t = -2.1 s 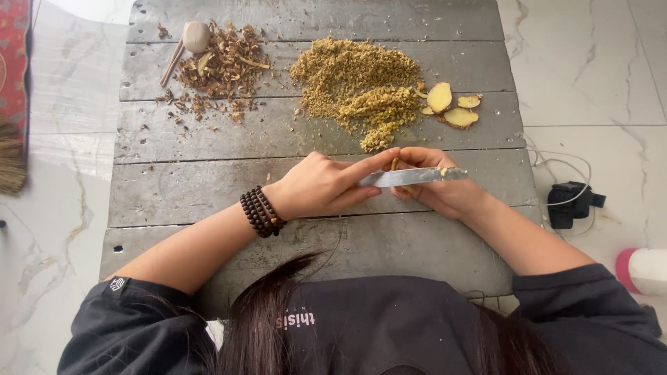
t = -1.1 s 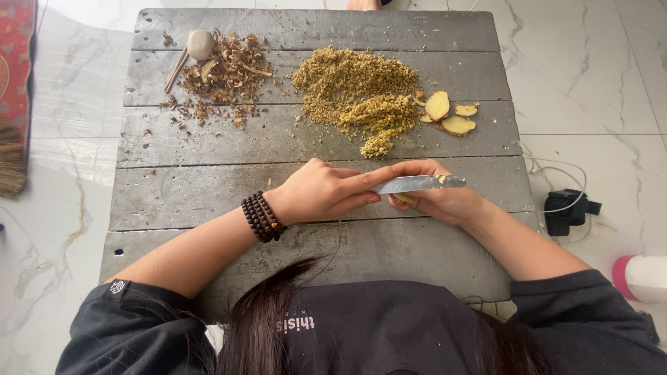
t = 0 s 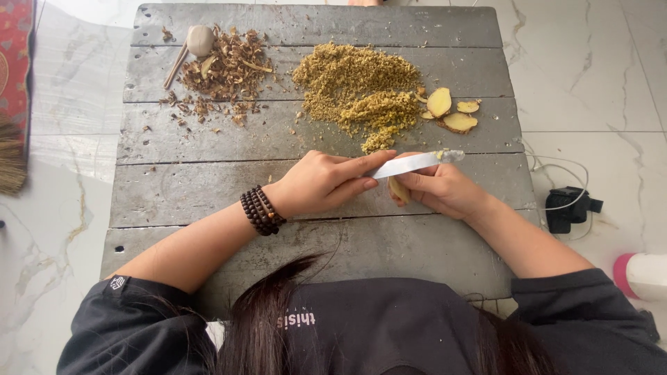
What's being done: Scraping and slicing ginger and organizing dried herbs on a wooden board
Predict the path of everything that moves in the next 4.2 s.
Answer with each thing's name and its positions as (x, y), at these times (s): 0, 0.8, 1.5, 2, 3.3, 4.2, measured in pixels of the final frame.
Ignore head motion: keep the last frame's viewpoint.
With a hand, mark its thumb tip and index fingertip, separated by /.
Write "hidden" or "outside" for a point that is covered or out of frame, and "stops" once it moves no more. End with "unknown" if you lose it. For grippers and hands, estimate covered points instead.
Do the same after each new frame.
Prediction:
knife with orange handle: (386, 170) (380, 183) (385, 200) (386, 201) (391, 195) (392, 203)
large oval ginger slice: (398, 187) (406, 177) (407, 187) (407, 187) (409, 173) (410, 175)
left hand: (372, 185)/(392, 156) (371, 194)/(394, 159) (372, 208)/(402, 183) (374, 208)/(400, 190) (380, 199)/(401, 176) (378, 207)/(401, 189)
right hand: (399, 176)/(385, 172) (404, 187)/(393, 169) (399, 186)/(391, 189) (398, 187)/(395, 195) (399, 180)/(396, 173) (403, 189)/(396, 187)

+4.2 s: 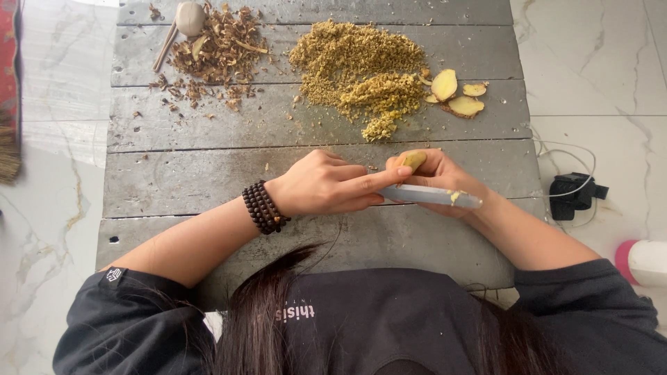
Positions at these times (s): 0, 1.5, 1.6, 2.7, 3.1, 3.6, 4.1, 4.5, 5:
knife with orange handle: (393, 193) (391, 193) (391, 194) (396, 185) (393, 181) (395, 186) (246, 69) (251, 73) (389, 185)
left hand: (379, 197)/(402, 178) (377, 201)/(406, 166) (376, 201)/(406, 168) (379, 194)/(408, 168) (378, 191)/(405, 157) (379, 195)/(407, 165) (224, 48)/(236, 16) (265, 52)/(282, 63) (381, 193)/(403, 144)
right hand: (404, 178)/(397, 176) (403, 179)/(404, 181) (405, 178)/(406, 181) (404, 187)/(400, 180) (409, 173)/(408, 164) (409, 171)/(407, 169) (405, 172)/(395, 174) (406, 167)/(395, 170) (407, 168)/(402, 162)

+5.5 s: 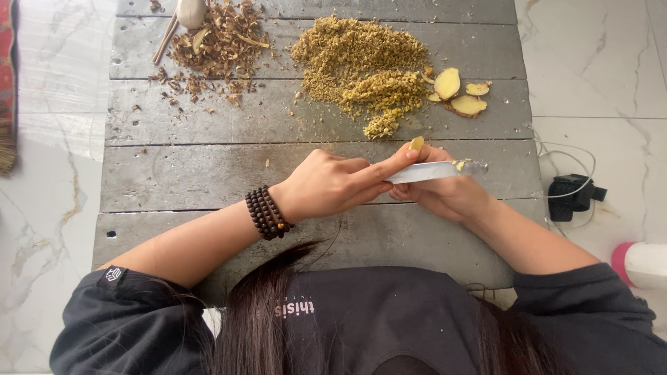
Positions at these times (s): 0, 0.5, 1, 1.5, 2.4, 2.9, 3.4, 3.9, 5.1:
knife with orange handle: (400, 176) (227, 42) (212, 43) (274, 61) (281, 125) (245, 112) (253, 90) (231, 80) (339, 171)
large oval ginger slice: (416, 149) (409, 153) (402, 153) (406, 146) (430, 139) (436, 139) (436, 141) (442, 113) (493, 97)
left hand: (385, 187)/(411, 159) (231, 29)/(254, 30) (234, 29)/(227, 21) (275, 64)/(270, 20) (280, 161)/(293, 105) (238, 130)/(249, 79) (249, 119)/(256, 80) (230, 114)/(229, 75) (323, 185)/(337, 164)
right hand: (406, 173)/(405, 171) (408, 162)/(394, 167) (398, 167)/(404, 134) (400, 158)/(398, 147) (426, 150)/(419, 152) (436, 154)/(426, 150) (440, 157)/(428, 145) (446, 128)/(433, 122) (508, 97)/(504, 94)

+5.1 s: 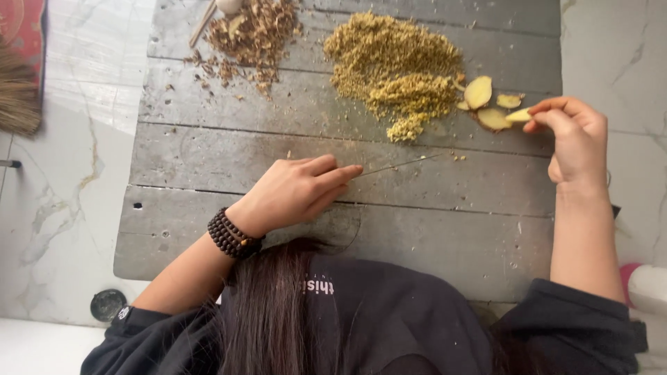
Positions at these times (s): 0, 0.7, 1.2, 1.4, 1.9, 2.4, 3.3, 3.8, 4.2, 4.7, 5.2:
knife with orange handle: (360, 175) (345, 176) (275, 130) (273, 135) (326, 145) (378, 154) (380, 169) stops
large oval ginger slice: (522, 115) (505, 117) (504, 117) (480, 137) (410, 179) (412, 181) (411, 170) (409, 171) (411, 170) (402, 171) (403, 168)
left hand: (343, 186)/(358, 167) (327, 180)/(351, 173) (255, 139)/(271, 132) (252, 144)/(266, 138) (311, 160)/(320, 151) (336, 181)/(375, 150) (341, 185)/(379, 167) (343, 189)/(381, 171) (343, 192)/(382, 170) (327, 196)/(373, 173) (339, 197)/(382, 169)
right hand: (537, 117)/(534, 114) (513, 124)/(506, 122) (514, 124)/(505, 121) (487, 146)/(487, 124) (419, 190)/(414, 178) (455, 172)/(463, 186) (431, 159)/(430, 157) (423, 171)/(426, 162) (419, 169)/(425, 160) (407, 175)/(418, 154) (403, 178)/(409, 170)

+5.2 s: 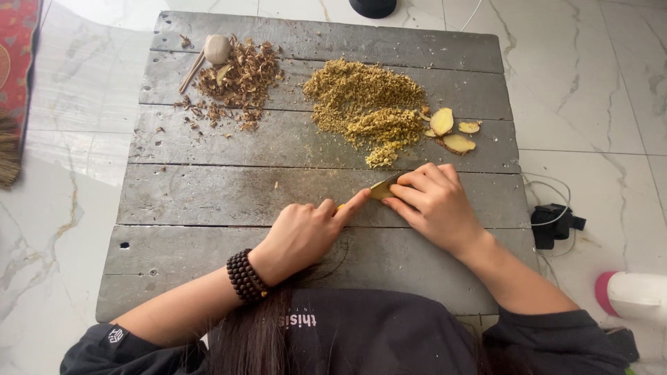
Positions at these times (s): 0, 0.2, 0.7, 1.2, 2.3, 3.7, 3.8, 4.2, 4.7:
knife with orange handle: (362, 195) (354, 201) (357, 204) (349, 207) (346, 204) (339, 203) (338, 201) (350, 202) (352, 201)
left hand: (328, 220)/(366, 191) (315, 224)/(356, 197) (317, 225)/(359, 204) (308, 233)/(349, 209) (315, 226)/(349, 203) (299, 225)/(338, 205) (299, 224)/(335, 203) (316, 223)/(352, 199) (312, 220)/(354, 199)

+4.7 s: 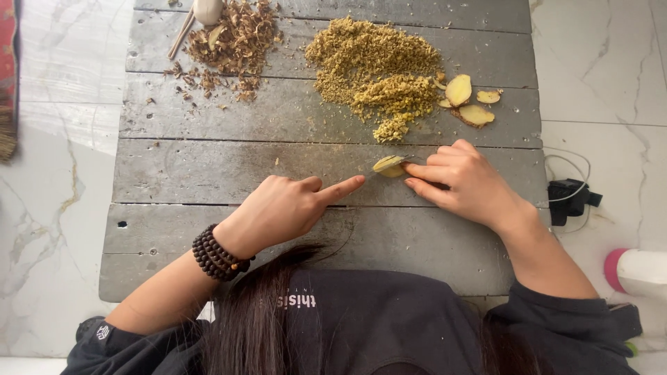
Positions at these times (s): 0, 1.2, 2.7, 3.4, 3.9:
knife with orange handle: (360, 180) (357, 188) (340, 195) (325, 197) (329, 190)
left hand: (316, 201)/(361, 179) (315, 208)/(360, 183) (296, 220)/(340, 195) (278, 223)/(324, 195) (285, 215)/(328, 188)
right hand: (409, 181)/(405, 171) (404, 183)/(406, 178) (406, 186)/(404, 175) (409, 190)/(402, 172) (395, 193)/(391, 173)

